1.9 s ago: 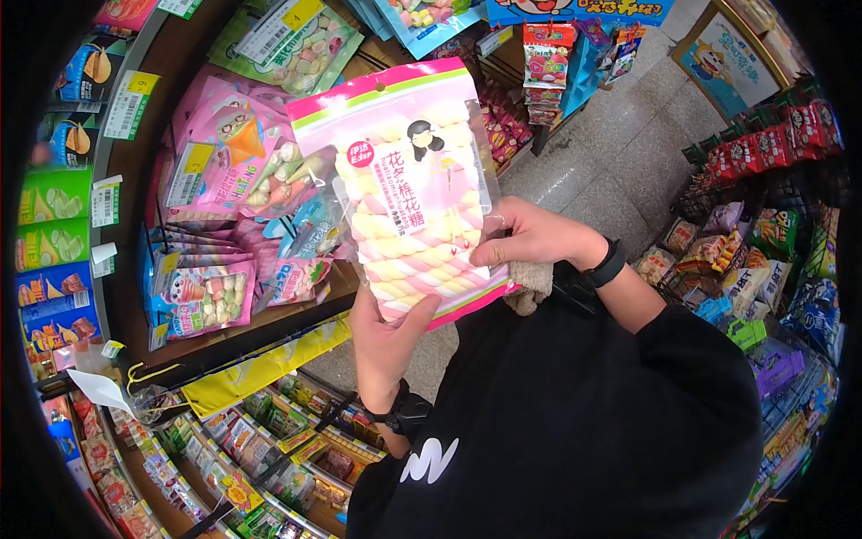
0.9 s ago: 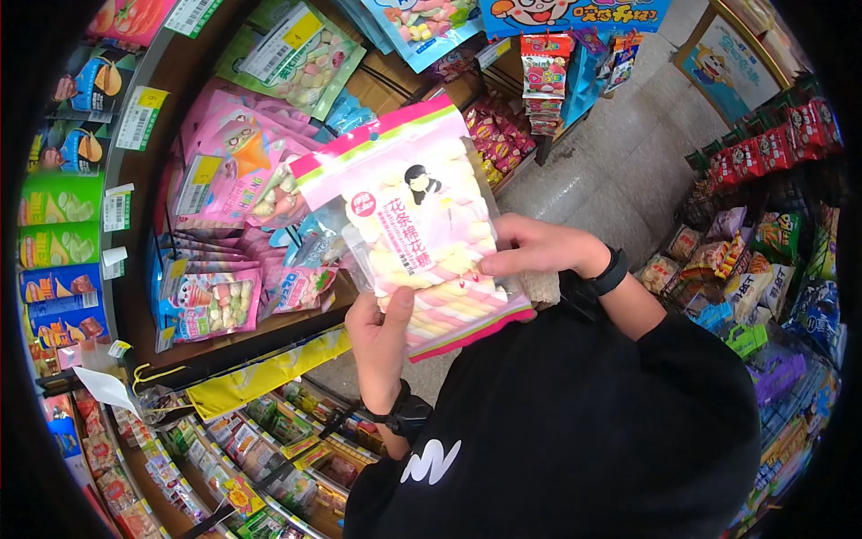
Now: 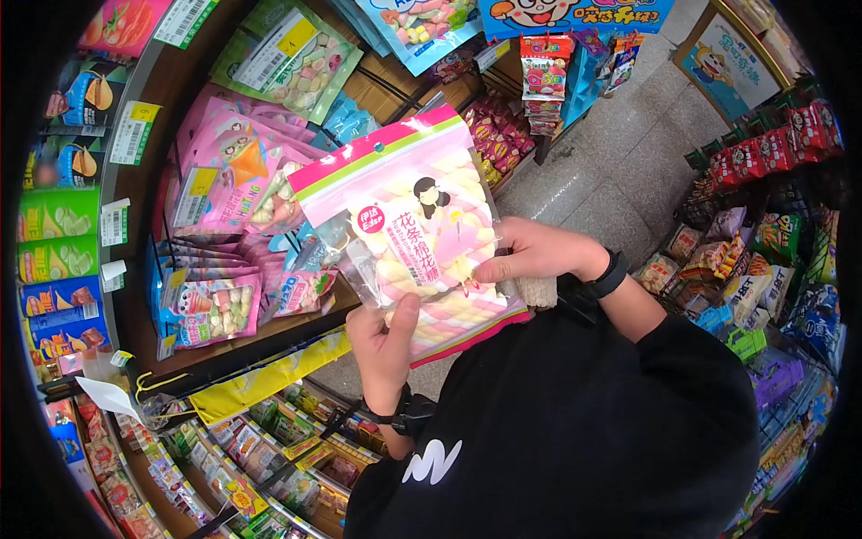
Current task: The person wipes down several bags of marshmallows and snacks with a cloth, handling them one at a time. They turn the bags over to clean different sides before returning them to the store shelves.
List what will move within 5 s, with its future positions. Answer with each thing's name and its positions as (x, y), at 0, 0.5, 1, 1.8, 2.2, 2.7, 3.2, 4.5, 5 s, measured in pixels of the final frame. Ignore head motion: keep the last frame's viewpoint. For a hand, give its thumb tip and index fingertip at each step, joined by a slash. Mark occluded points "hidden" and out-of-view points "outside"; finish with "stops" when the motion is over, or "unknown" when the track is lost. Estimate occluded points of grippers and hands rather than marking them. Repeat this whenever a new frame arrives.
pink twisted marshmallow bag: (418, 237) (420, 235) (416, 251) (451, 263) (461, 248) (466, 222) (436, 250) (410, 247) (478, 191)
beige cleaning cloth: (537, 291) (537, 285) (540, 303) hidden hidden hidden hidden (538, 347) (570, 313)
left hand: (413, 297)/(410, 289) (421, 298)/(419, 284) (399, 302)/(396, 277) (473, 421)/(455, 348) (475, 409)/(471, 330) (470, 356)/(460, 257) (441, 365)/(417, 302) (346, 373)/(308, 328) unknown
right hand: (477, 279)/(461, 269) (481, 272)/(460, 255) (480, 292)/(469, 280) (558, 378)/(483, 325) (576, 364)/(488, 305) (549, 331)/(470, 258) (508, 359)/(450, 270) (460, 318)/(445, 272) (508, 266)/(496, 220)

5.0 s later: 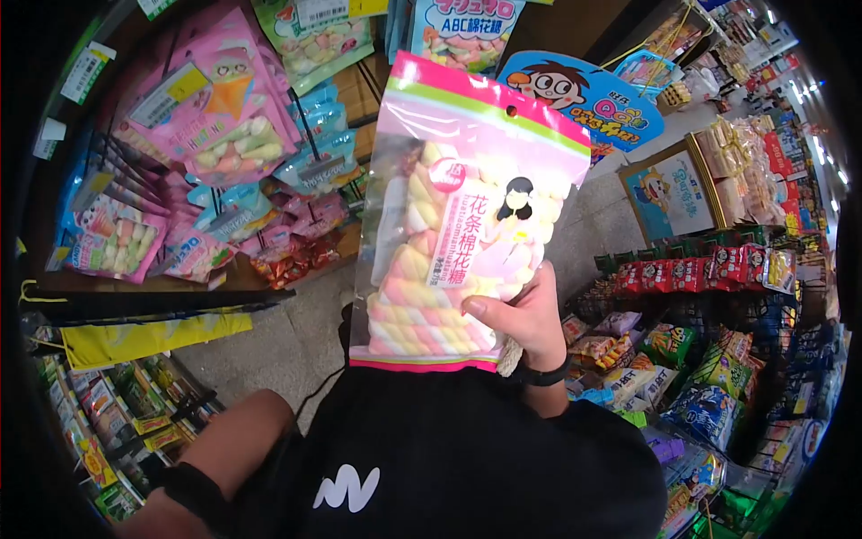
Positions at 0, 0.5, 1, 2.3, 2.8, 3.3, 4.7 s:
pink twisted marshmallow bag: (461, 229) (451, 223) (445, 235) hidden hidden (417, 240) (166, 231)
beige cleaning cloth: (510, 357) (509, 350) (518, 354) hidden hidden (503, 352) (262, 265)

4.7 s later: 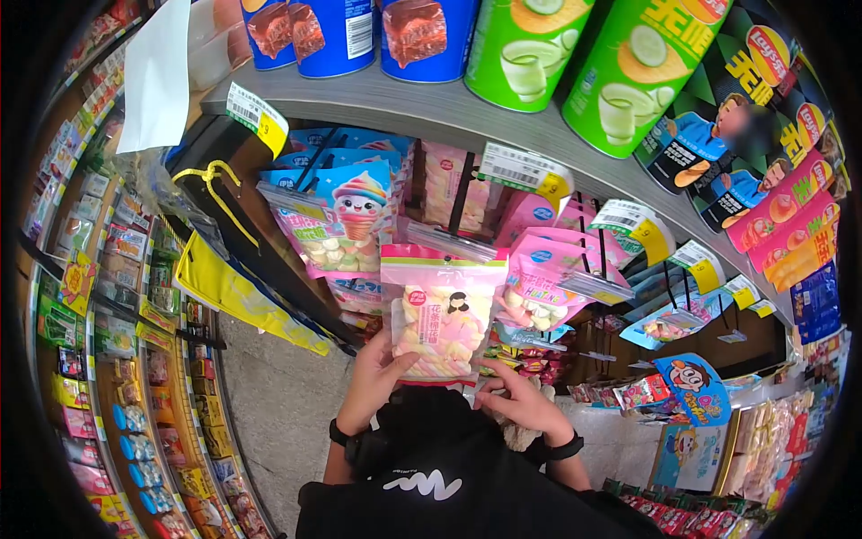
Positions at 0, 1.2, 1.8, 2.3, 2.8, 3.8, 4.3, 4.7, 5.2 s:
pink twisted marshmallow bag: (440, 317) (363, 212) (367, 250) (367, 193) (381, 173) (396, 142) stops
beige cleaning cloth: (523, 420) (480, 424) (478, 431) (467, 424) (460, 416) (430, 351) (431, 315) (441, 317) (442, 314)
left hand: (419, 355)/(415, 328) (354, 292)/(347, 245) (371, 324)/(375, 282) (402, 254)/(403, 221) (401, 197)/(386, 170) (442, 255)/(412, 220) (440, 251)/(409, 214) (457, 215)/(424, 181) (466, 222)/(450, 209)
right hand: (482, 398)/(477, 367) (484, 404)/(482, 401) (467, 400)/(462, 400) (461, 401)/(471, 401) (459, 397)/(473, 400) (433, 336)/(446, 324) (435, 305)/(444, 299) (436, 311)/(444, 303) (436, 310)/(443, 306)

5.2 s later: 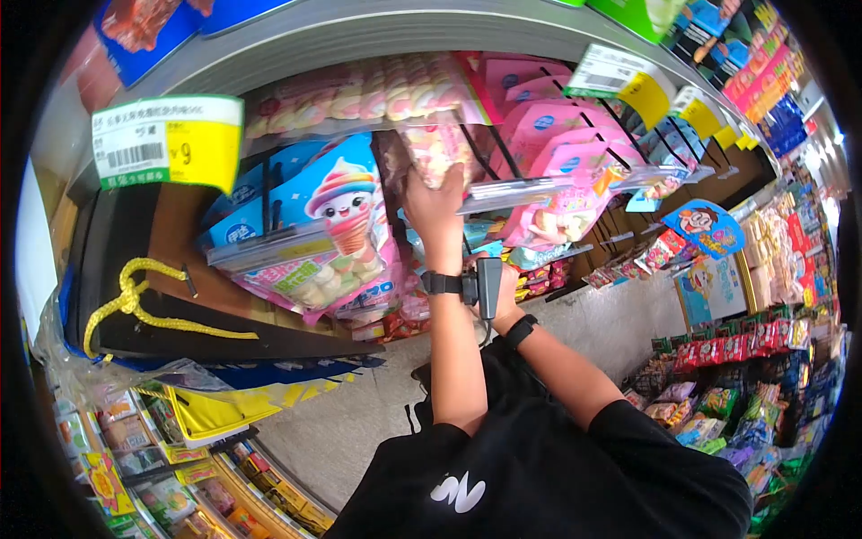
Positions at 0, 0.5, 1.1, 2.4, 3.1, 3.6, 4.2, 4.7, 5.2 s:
pink twisted marshmallow bag: (434, 151) (443, 159) (467, 180) (481, 387) (543, 406) (363, 396) (391, 373) (366, 397) (602, 445)
beige cleaning cloth: (476, 277) (476, 274) hidden (517, 426) outside outside outside outside (561, 538)
left hand: (456, 169)/(427, 164) (466, 178)/(451, 176) (480, 193)/(461, 175) (466, 398)/(471, 348) outside/(491, 485) (206, 530)/(305, 486) (246, 512)/(313, 434) (283, 532)/(208, 381) (651, 527)/(666, 454)
right hand: (464, 276)/(468, 268) (468, 272)/(483, 273) (476, 302)/(489, 288) (504, 430)/(519, 398) outside outside outside outside (619, 488)/(599, 453)

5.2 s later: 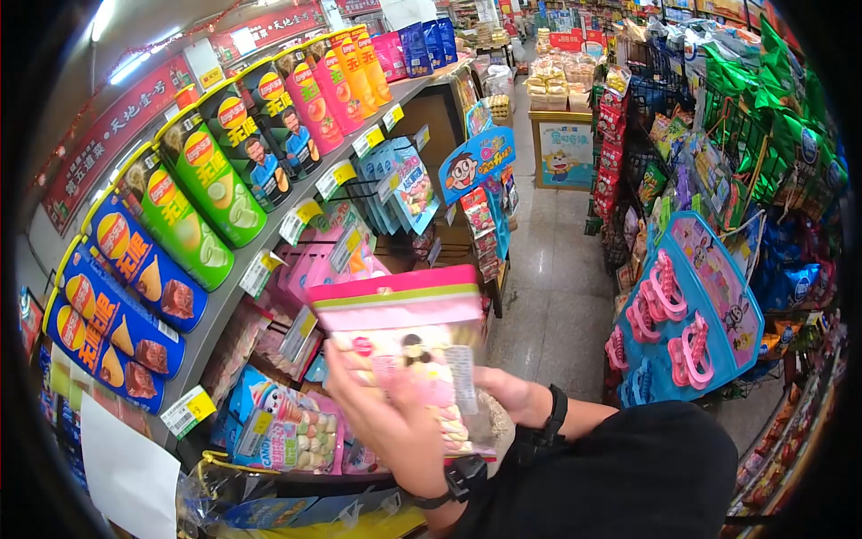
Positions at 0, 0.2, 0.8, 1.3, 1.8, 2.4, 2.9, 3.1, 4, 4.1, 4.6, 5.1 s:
pink twisted marshmallow bag: (411, 367) (474, 355) (511, 342) (414, 319) (462, 342) (396, 344) (445, 351) (438, 331) (416, 391) (418, 399) (379, 399) (298, 376)
beige cleaning cloth: (496, 424) (495, 379) (489, 249) (492, 345) (502, 309) (484, 326) (495, 302) (480, 314) (501, 380) (499, 379) (491, 379) (482, 381)
left hand: (401, 371)/(332, 350) (500, 354)/(415, 321) (524, 337)/(455, 297) (461, 333)/(446, 301) (430, 383)/(411, 360) (399, 345)/(378, 338) (467, 367)/(455, 362) (469, 365)/(468, 357) (411, 398)/(403, 392) (439, 414)/(429, 406) (386, 418)/(377, 411) (284, 394)/(293, 394)
right hand: (462, 368)/(420, 370) (486, 353)/(448, 349) (527, 276)/(494, 276) (532, 419)/(521, 392) (505, 366)/(481, 318) (518, 338)/(464, 312) (484, 338)/(466, 296) (479, 375)/(454, 348) (481, 383)/(472, 364) (479, 380)/(475, 363) (473, 366)/(469, 351) (470, 365)/(467, 350)

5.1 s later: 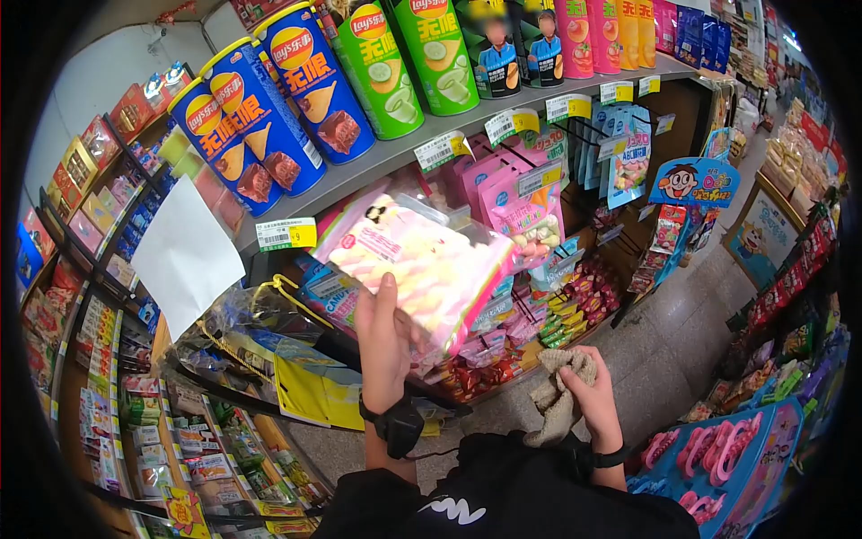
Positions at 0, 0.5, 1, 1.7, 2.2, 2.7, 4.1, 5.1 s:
pink twisted marshmallow bag: (415, 263) (362, 212) (362, 212) (362, 212) (362, 212) (362, 212) (362, 212) hidden
pink twisted marshmallow bag: (431, 216) (431, 216) (431, 216) (440, 208) (446, 233) (471, 285) (267, 528) outside
beige cleaning cloth: (559, 391) (569, 392) (570, 390) (612, 398) (593, 411) (591, 447) outside outside
left hand: (389, 278)/(397, 281) (376, 263)/(362, 243) (439, 240)/(405, 233) (448, 218)/(423, 208) (439, 231)/(429, 230) (456, 273)/(451, 265) (269, 534)/(291, 499) outside
right hand: (563, 369)/(572, 354) (576, 368)/(585, 352) (577, 367)/(584, 350) (623, 373)/(630, 359) (605, 383)/(611, 371) (612, 422)/(621, 407) outside outside

